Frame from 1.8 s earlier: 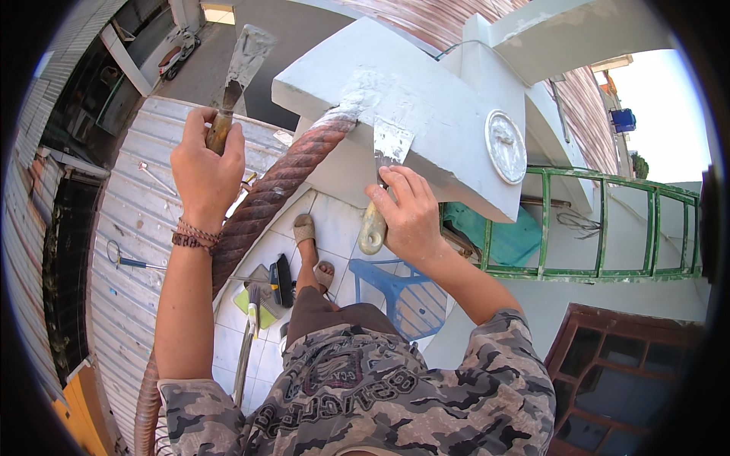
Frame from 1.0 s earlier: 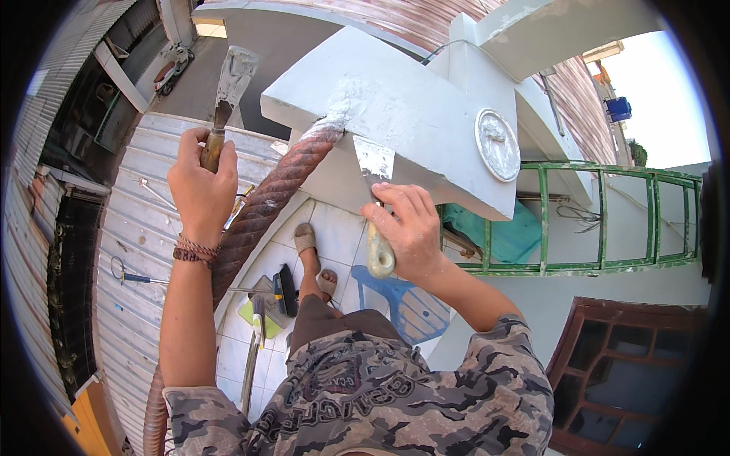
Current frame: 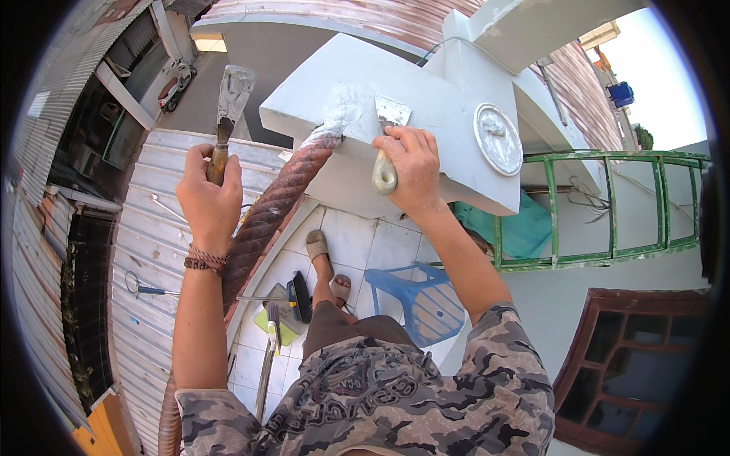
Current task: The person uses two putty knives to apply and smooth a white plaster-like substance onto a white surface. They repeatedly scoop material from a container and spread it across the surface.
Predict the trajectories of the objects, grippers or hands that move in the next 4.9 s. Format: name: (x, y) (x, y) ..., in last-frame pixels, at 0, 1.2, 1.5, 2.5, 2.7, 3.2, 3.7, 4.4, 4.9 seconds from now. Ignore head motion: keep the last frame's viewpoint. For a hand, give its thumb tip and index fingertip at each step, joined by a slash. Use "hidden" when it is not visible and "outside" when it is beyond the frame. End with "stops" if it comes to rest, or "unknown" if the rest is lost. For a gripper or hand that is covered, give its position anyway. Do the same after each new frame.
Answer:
narrow putty knife with brown wooden handle: (227, 123) (222, 129) (222, 131) (221, 133) (228, 139) (293, 154) (347, 258) (371, 310) (379, 310)
wide putty knife with pale yellowish handle: (389, 141) (390, 198) (369, 191) (452, 138) (460, 193) (507, 262) (462, 260) (457, 284) (453, 290)
left hand: (230, 156)/(216, 151) (228, 161)/(212, 157) (228, 161)/(213, 159) (229, 164)/(214, 160) (231, 175)/(218, 169) (299, 198)/(281, 186) (348, 290)/(326, 280) (363, 337)/(348, 333) (372, 337)/(355, 331)
right hand: (384, 165)/(378, 149) (384, 215)/(380, 196) (367, 210)/(362, 194) (475, 139)/(469, 131) (485, 189)/(478, 180) (533, 328)/(508, 258) (477, 287)/(462, 267) (473, 303)/(463, 293) (468, 315)/(458, 305)

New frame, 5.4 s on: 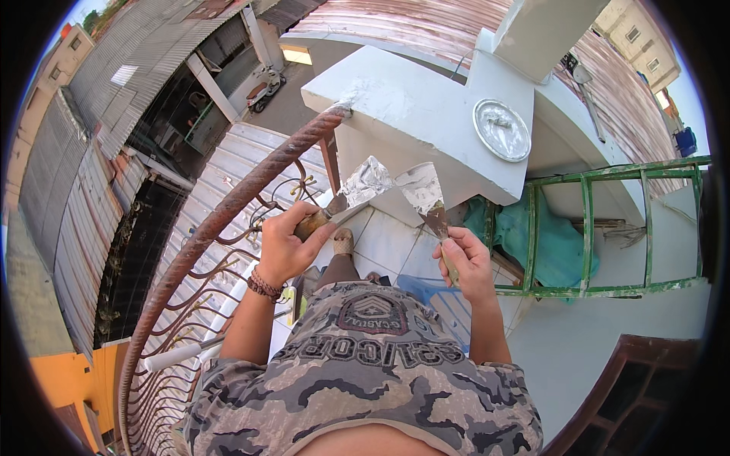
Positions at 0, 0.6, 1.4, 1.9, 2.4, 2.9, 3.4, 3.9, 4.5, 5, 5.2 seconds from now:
narrow putty knife with brown wooden handle: (341, 201) (339, 216) (336, 223) (348, 238) (339, 212) (339, 216) (319, 214) stops
wide putty knife with pale yellowish handle: (435, 217) (430, 238) (425, 238) (412, 236) (430, 234) (420, 229) (397, 234) (381, 235) (394, 237) stops
left hand: (333, 227)/(320, 219) (325, 239)/(315, 229) (326, 247)/(317, 238) (328, 259)/(326, 255) (310, 244)/(315, 241) (328, 248)/(318, 236) (304, 242)/(293, 229) (305, 244)/(294, 229) (304, 244)/(294, 233) (296, 244)/(287, 232) (298, 245)/(290, 230)
right hand: (446, 243)/(438, 232) (442, 260)/(434, 250) (431, 263)/(422, 247) (410, 245)/(414, 229) (422, 260)/(422, 240) (419, 265)/(403, 246) (399, 270)/(386, 259) (388, 263)/(387, 240) (398, 269)/(394, 242) (406, 270)/(396, 256) (401, 273)/(393, 250)

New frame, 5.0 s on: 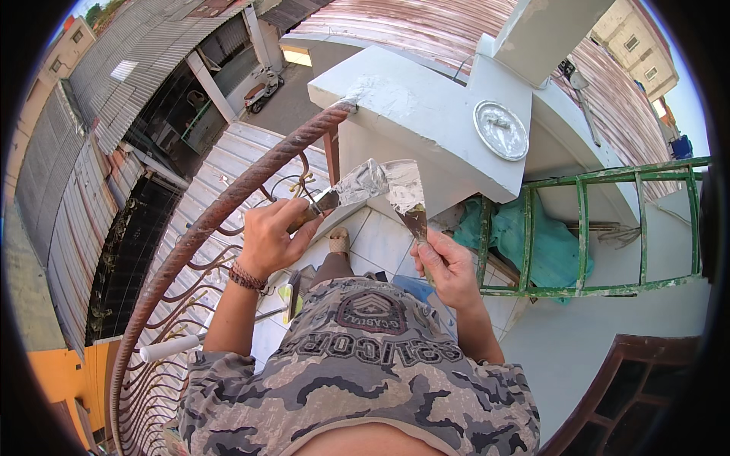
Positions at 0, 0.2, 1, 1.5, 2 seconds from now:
narrow putty knife with brown wooden handle: (333, 197) (338, 196) (336, 188) (329, 172) (333, 202)
wide putty knife with pale yellowish handle: (415, 220) (410, 222) (408, 218) (425, 229) (424, 240)
left hand: (315, 222)/(309, 209) (319, 222)/(312, 206) (314, 215)/(308, 202) (320, 199)/(307, 187) (313, 214)/(305, 205)
right hand: (421, 248)/(412, 236) (417, 252)/(408, 231) (417, 246)/(405, 229) (442, 252)/(425, 241) (445, 257)/(424, 248)

